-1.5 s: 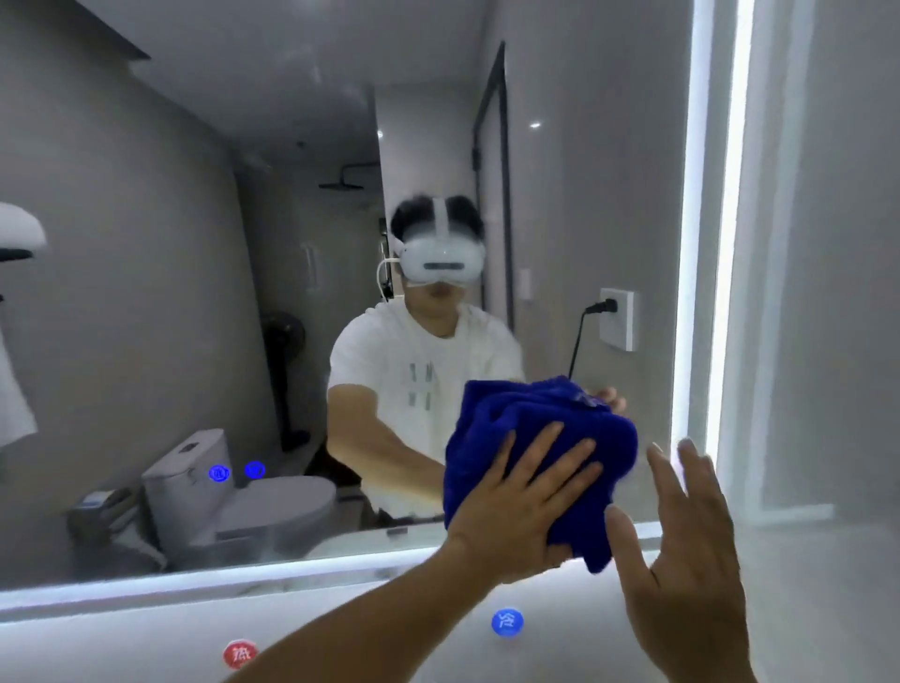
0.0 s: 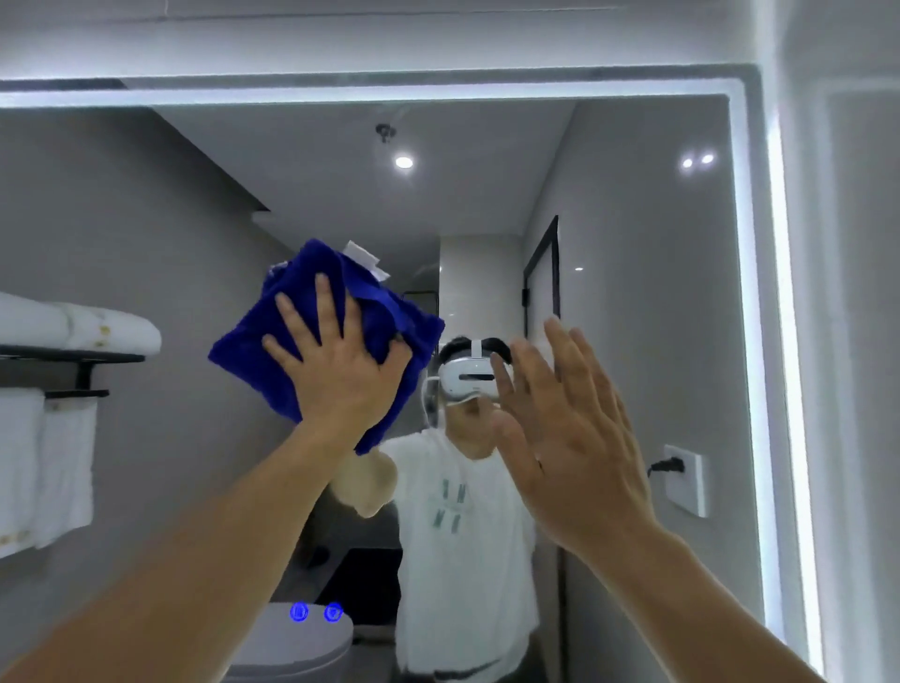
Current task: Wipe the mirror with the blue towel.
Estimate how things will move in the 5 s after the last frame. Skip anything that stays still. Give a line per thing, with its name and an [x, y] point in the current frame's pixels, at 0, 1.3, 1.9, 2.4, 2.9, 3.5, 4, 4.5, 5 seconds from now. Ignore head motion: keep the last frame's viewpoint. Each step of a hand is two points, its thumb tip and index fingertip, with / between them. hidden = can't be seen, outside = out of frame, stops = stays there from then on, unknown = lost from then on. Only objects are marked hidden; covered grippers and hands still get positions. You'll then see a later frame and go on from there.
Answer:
blue towel: [328, 338] [530, 378] [529, 514] outside outside outside outside outside outside
left hand: [397, 334]/[348, 288] [413, 302]/[435, 289] [431, 422]/[449, 399] outside outside outside outside outside outside
right hand: [502, 409]/[523, 339] [450, 385]/[501, 324] [499, 564]/[478, 512] outside outside outside outside outside outside

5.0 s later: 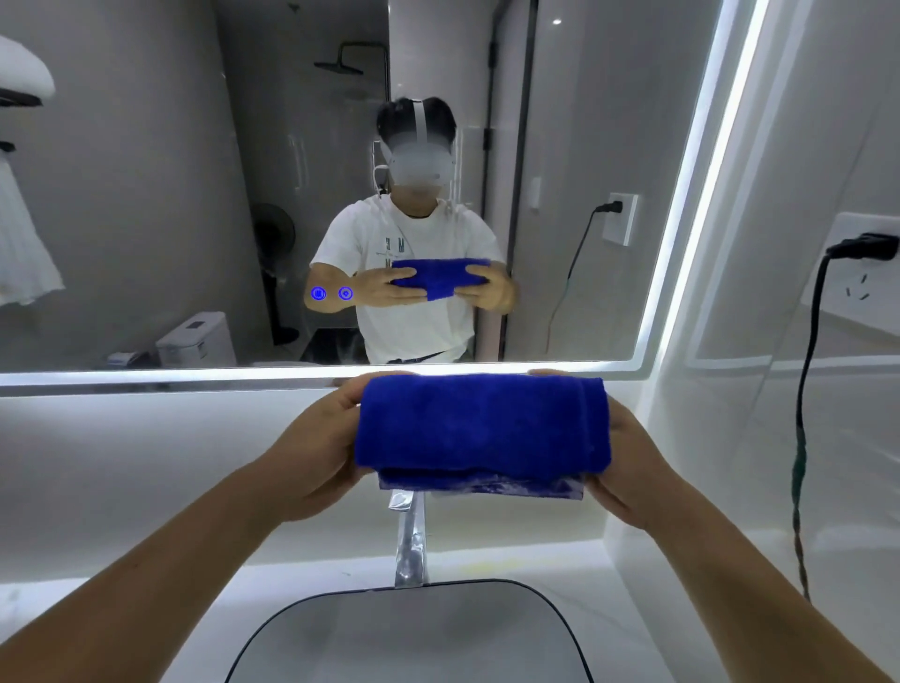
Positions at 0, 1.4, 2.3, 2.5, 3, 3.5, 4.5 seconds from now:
blue towel: [482, 430] [571, 400] [596, 362] [594, 354] [579, 356] [598, 336] [651, 313]
left hand: [396, 413]/[422, 384] [535, 383]/[517, 375] [564, 362]/[537, 343] [573, 345]/[539, 334] [601, 309]/[590, 298] [608, 297]/[601, 286] [555, 273]/[560, 232]
right hand: [563, 401]/[533, 389] [620, 385]/[635, 375] [615, 355]/[627, 354] [591, 345]/[621, 340] [570, 363]/[581, 339] [547, 372]/[562, 337] [620, 323]/[650, 298]

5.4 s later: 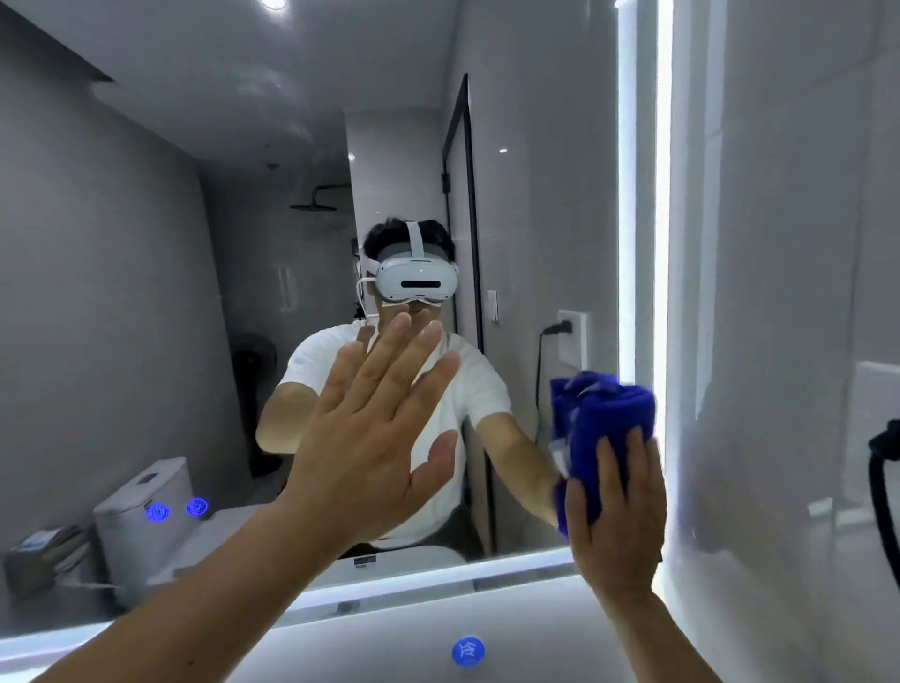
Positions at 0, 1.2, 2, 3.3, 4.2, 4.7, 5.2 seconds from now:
blue towel: [609, 453] [468, 310] [416, 269] [620, 109] outside outside outside
left hand: [446, 424]/[447, 349] [406, 289]/[391, 211] [371, 182]/[351, 92] [386, 78]/outside outside outside outside
right hand: [581, 469]/[606, 430] [434, 341]/[444, 281] [379, 305]/[369, 241] [586, 106]/[627, 50] outside outside outside

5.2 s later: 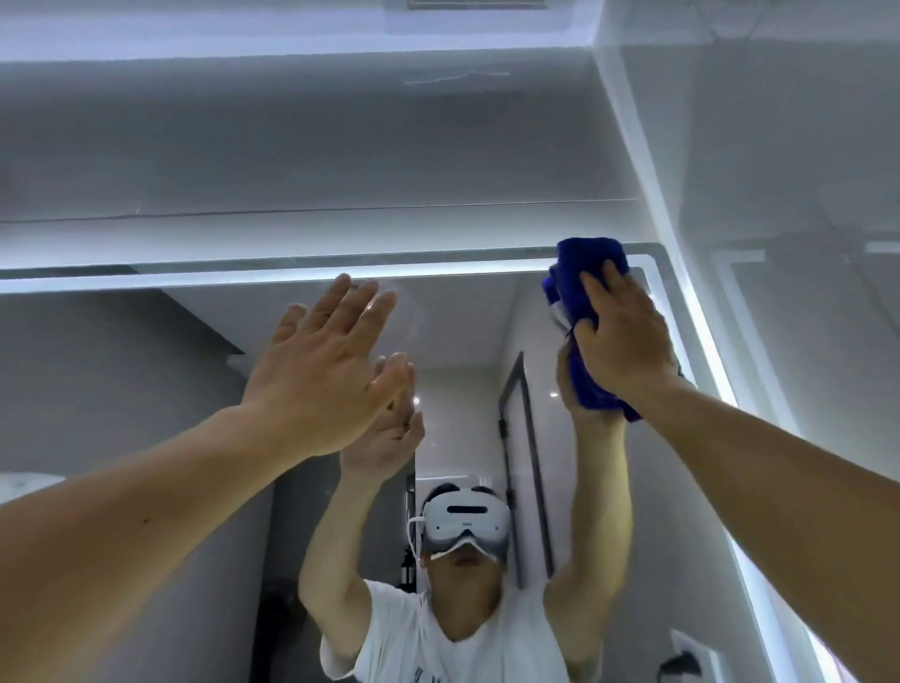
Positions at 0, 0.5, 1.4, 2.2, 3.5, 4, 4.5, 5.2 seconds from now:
blue towel: [600, 324] [399, 398] [321, 427] [327, 386] [447, 525] [422, 498] outside outside
left hand: [401, 349]/[390, 279] [349, 364]/[340, 294] [292, 365]/[291, 297] [250, 376]/[250, 309] [243, 536]/[253, 448] [275, 543]/[275, 453] outside outside
right hand: [586, 317]/[586, 273] [364, 440]/[332, 402] [266, 463]/[233, 425] [273, 398]/[258, 364] [444, 567]/[411, 512] [399, 530]/[375, 474] outside outside

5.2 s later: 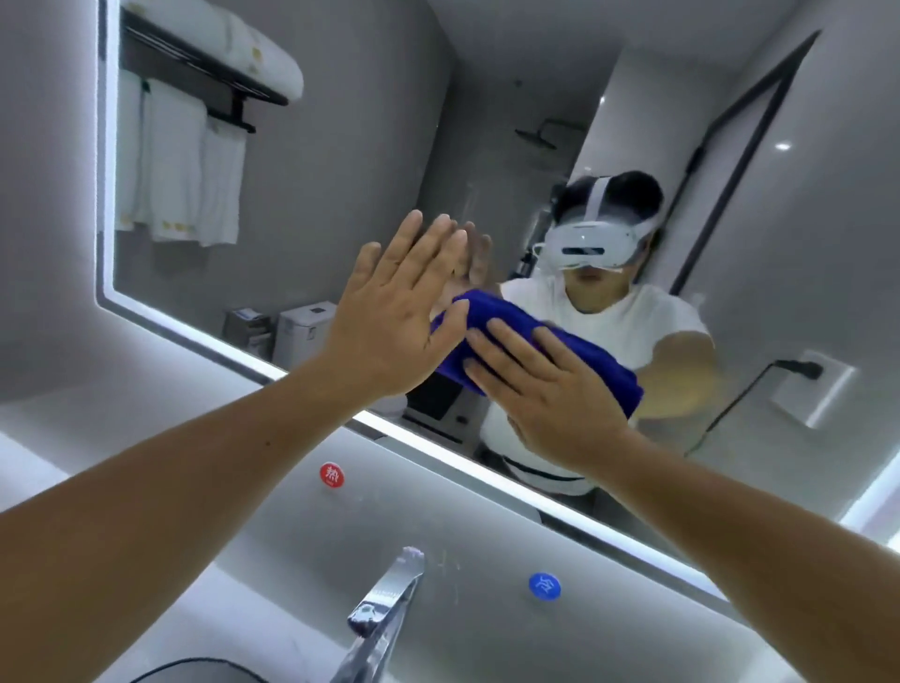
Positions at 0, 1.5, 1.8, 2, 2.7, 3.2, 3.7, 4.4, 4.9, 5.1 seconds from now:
blue towel: [527, 360] [532, 373] [477, 326] [430, 415] [522, 223] [352, 273] [459, 114] [561, 7] [429, 123] [505, 37]
left hand: [459, 297]/[453, 233] [369, 248]/[365, 179] [371, 250]/[365, 183] [369, 258]/[367, 199] [378, 163]/[381, 98] [298, 129]/[301, 61] [292, 76]/[302, 7] outside outside outside
right hand: [509, 391]/[475, 347] [524, 407]/[480, 368] [454, 366]/[432, 312] [411, 456]/[387, 430] [505, 249]/[483, 200] [329, 304]/[297, 266] [438, 153]/[413, 106] [530, 41]/outside [375, 146]/[343, 74] [470, 71]/outside

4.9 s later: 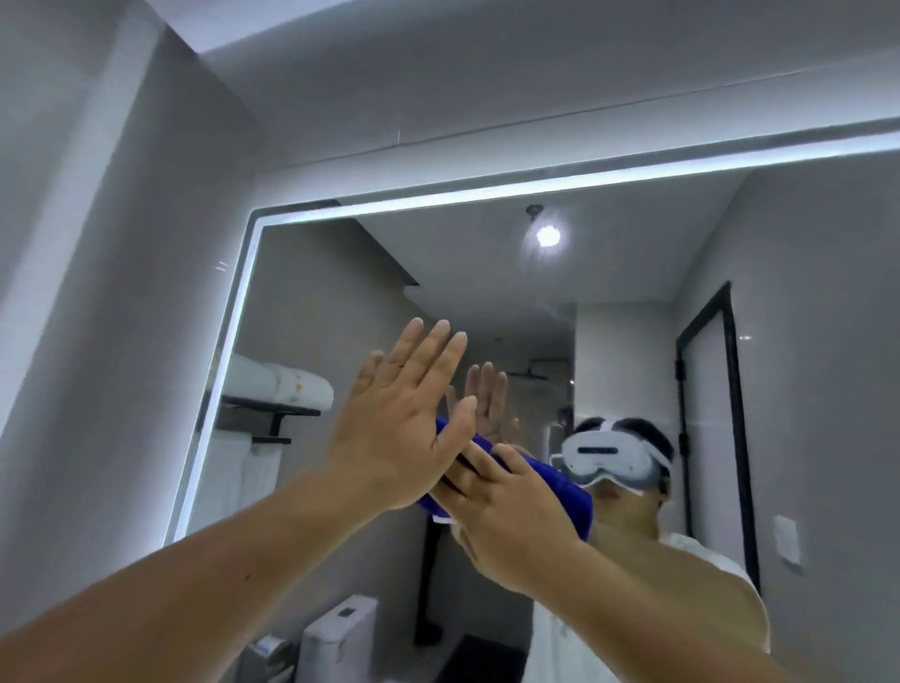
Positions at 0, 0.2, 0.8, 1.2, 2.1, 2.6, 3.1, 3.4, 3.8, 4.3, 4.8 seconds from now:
blue towel: [499, 486] [546, 404] [457, 348] [632, 291] [536, 299] [470, 562] outside [514, 560] [464, 665] outside outside
left hand: [465, 399]/[457, 326] [463, 365]/[454, 300] [408, 301]/[402, 243] [444, 295]/[442, 233] [385, 329]/[388, 273] [388, 457]/[388, 391] [391, 495]/[392, 421] [410, 474]/[407, 403] [408, 475]/[405, 404] [372, 501]/[374, 425] [442, 520]/[441, 439]
right hand: [451, 518]/[416, 463] [522, 433]/[499, 387] [417, 371]/[408, 329] [604, 299]/[603, 252] [514, 313]/[499, 278] [462, 613]/[418, 571] outside [504, 610]/[456, 586] outside outside outside

